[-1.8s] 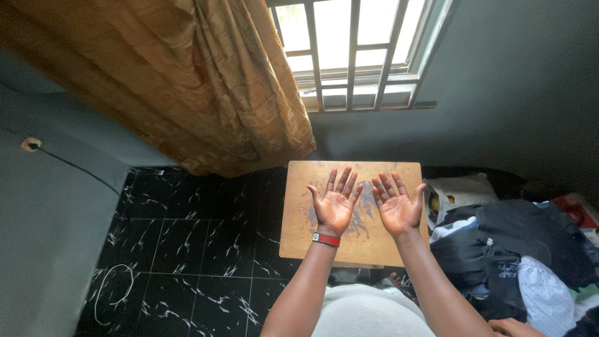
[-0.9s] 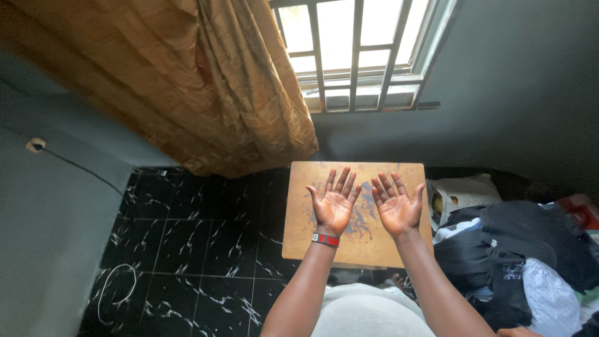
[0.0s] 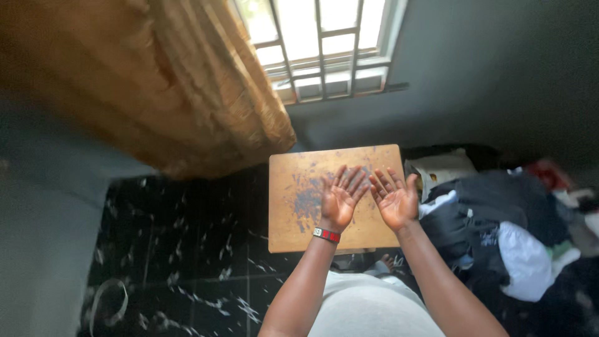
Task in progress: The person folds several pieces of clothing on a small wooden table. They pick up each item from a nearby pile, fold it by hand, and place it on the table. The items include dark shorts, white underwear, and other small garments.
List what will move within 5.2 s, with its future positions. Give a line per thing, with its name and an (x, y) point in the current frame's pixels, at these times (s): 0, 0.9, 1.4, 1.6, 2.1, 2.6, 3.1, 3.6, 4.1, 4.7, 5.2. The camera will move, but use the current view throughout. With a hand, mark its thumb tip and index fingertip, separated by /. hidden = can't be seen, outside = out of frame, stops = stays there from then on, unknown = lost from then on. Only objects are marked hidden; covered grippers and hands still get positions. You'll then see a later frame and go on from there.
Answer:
dark grey shorts: (507, 198) (507, 198) (507, 198) (507, 198) (507, 198) (507, 198) (564, 209) (580, 212) (591, 207) outside outside
left hand: (321, 177)/(346, 165) (375, 249)/(383, 255) (439, 252)/(447, 258) (462, 256)/(469, 262) (504, 247)/(505, 255) (517, 232)/(514, 238) (517, 218)/(515, 222) (537, 216)/(530, 219) (556, 206)/(535, 190) outside outside
right hand: (415, 177)/(389, 171) (411, 287)/(401, 277) (468, 287)/(455, 279) (490, 284)/(477, 275) (513, 287)/(502, 277) (542, 249)/(545, 248) (559, 219)/(547, 226) (579, 224)/(577, 230) (575, 180)/(576, 171) outside outside

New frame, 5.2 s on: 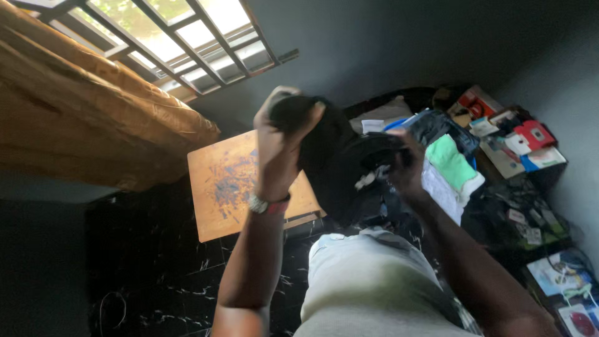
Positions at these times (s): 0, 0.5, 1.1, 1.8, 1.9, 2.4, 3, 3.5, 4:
dark grey shorts: (342, 159) (317, 207) (310, 214) (298, 198) (297, 199) (293, 201) (250, 210) (255, 221) (272, 219)
left hand: (318, 113)/(306, 102) (208, 230)/(197, 215) (237, 267)/(214, 242) (226, 258)/(191, 234) (233, 249)/(202, 229) (158, 248)/(164, 239) (143, 269)/(155, 264) (149, 276)/(151, 264) (153, 286)/(141, 262)
right hand: (390, 149)/(386, 135) (338, 193)/(334, 200) (257, 203)/(249, 204) (214, 206)/(213, 211) (214, 207)/(214, 210) (231, 218)/(238, 217) (167, 259)/(177, 253) (147, 265)/(164, 240) (175, 261)/(172, 251)

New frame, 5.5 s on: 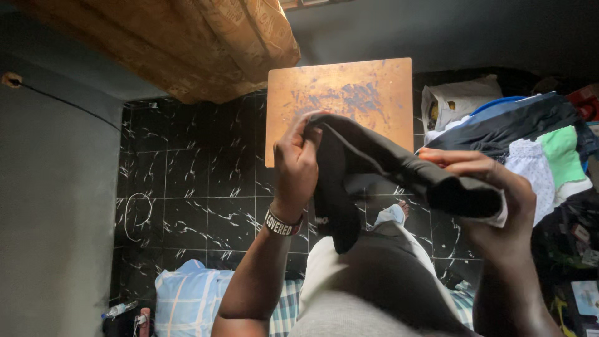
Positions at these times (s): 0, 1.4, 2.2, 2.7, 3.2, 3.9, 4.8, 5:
dark grey shorts: (379, 168) (348, 187) (388, 153) (372, 153) (370, 143) (372, 160) (333, 190) (305, 185)
left hand: (316, 132)/(326, 117) (305, 150)/(338, 144) (327, 164)/(329, 157) (318, 131)/(325, 133) (348, 77)/(363, 85) (330, 169)/(350, 165) (315, 193)/(332, 186) (298, 181)/(314, 173)
right hand: (441, 194)/(446, 175) (394, 195)/(389, 187) (420, 195)/(424, 172) (408, 217)/(407, 195) (376, 204)/(370, 185) (362, 190)/(361, 170) (318, 242)/(316, 227) (337, 251)/(328, 233)

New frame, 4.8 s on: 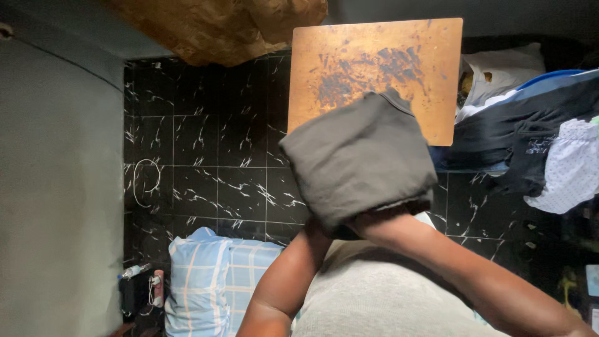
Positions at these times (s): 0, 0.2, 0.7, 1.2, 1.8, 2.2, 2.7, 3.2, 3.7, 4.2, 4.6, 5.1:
dark grey shorts: (360, 161) (328, 153) (377, 147) (423, 119) (424, 115) (409, 127) (349, 118) (316, 120) (315, 123) (313, 116) (319, 112) (319, 112)
left hand: (338, 163)/(356, 156) (321, 149)/(337, 140) (371, 125)/(352, 107) (363, 125)/(362, 119) (361, 118)/(376, 115) (352, 106)/(379, 102) (309, 91)/(313, 90) (290, 108)/(283, 105) (292, 137)/(279, 135) (285, 129)/(276, 120) (343, 119)/(329, 95) (353, 127)/(337, 103)
right hand: (345, 217)/(342, 201) (371, 231)/(362, 211) (366, 143)/(359, 126) (438, 118)/(411, 102) (469, 100)/(429, 92) (456, 91)/(411, 87) (378, 88)/(373, 89) (337, 95)/(337, 99) (332, 129)/(350, 123) (345, 124)/(352, 126) (392, 145)/(394, 149) (467, 150)/(465, 153)

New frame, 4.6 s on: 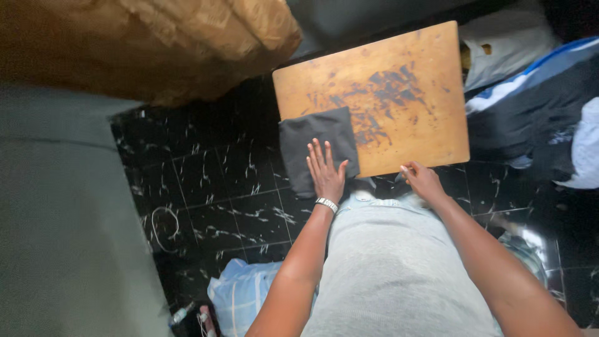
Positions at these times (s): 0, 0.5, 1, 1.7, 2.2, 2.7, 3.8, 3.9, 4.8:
white patterned boxer shorts: (586, 145) (586, 145) (586, 145) (595, 139) outside outside (443, 130) (443, 120) (454, 118)
left hand: (347, 162)/(327, 141) (357, 162)/(335, 141) (463, 151)/(464, 140) (487, 155)/(483, 149) (490, 151)/(484, 144) outside (469, 94)/(454, 92) (456, 96)/(458, 80) (412, 157)/(397, 148)
right hand: (402, 169)/(405, 170) (482, 159)/(480, 159) outside outside outside outside (465, 173)/(448, 154) (470, 168)/(457, 161) (443, 142)/(426, 123)

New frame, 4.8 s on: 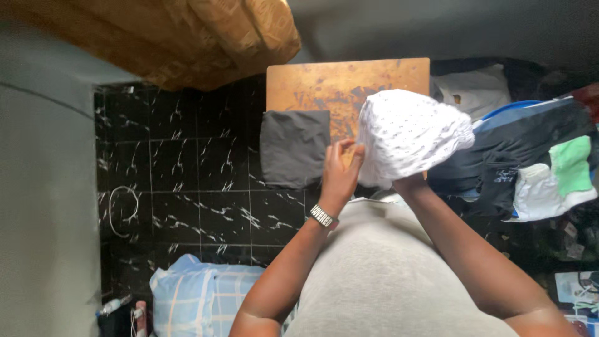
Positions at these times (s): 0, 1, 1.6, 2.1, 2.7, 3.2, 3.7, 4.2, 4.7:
white patterned boxer shorts: (410, 134) (360, 146) (403, 134) (390, 150) (378, 155) (371, 151) (364, 154) (379, 154) (376, 164)
left hand: (363, 145)/(355, 140) (334, 135)/(356, 129) (394, 156)/(398, 144) (396, 158)/(355, 121) (368, 156)/(373, 150) (362, 157)/(365, 145) (353, 154)/(364, 149) (378, 169)/(375, 156) (376, 177)/(371, 162)
right hand: (392, 142)/(384, 128) (428, 146)/(433, 133) (472, 143)/(420, 117) (432, 154)/(393, 135) (404, 151)/(383, 146) (381, 157)/(385, 143) (386, 156)/(391, 149) (394, 149)/(394, 153) (376, 153)/(379, 149)

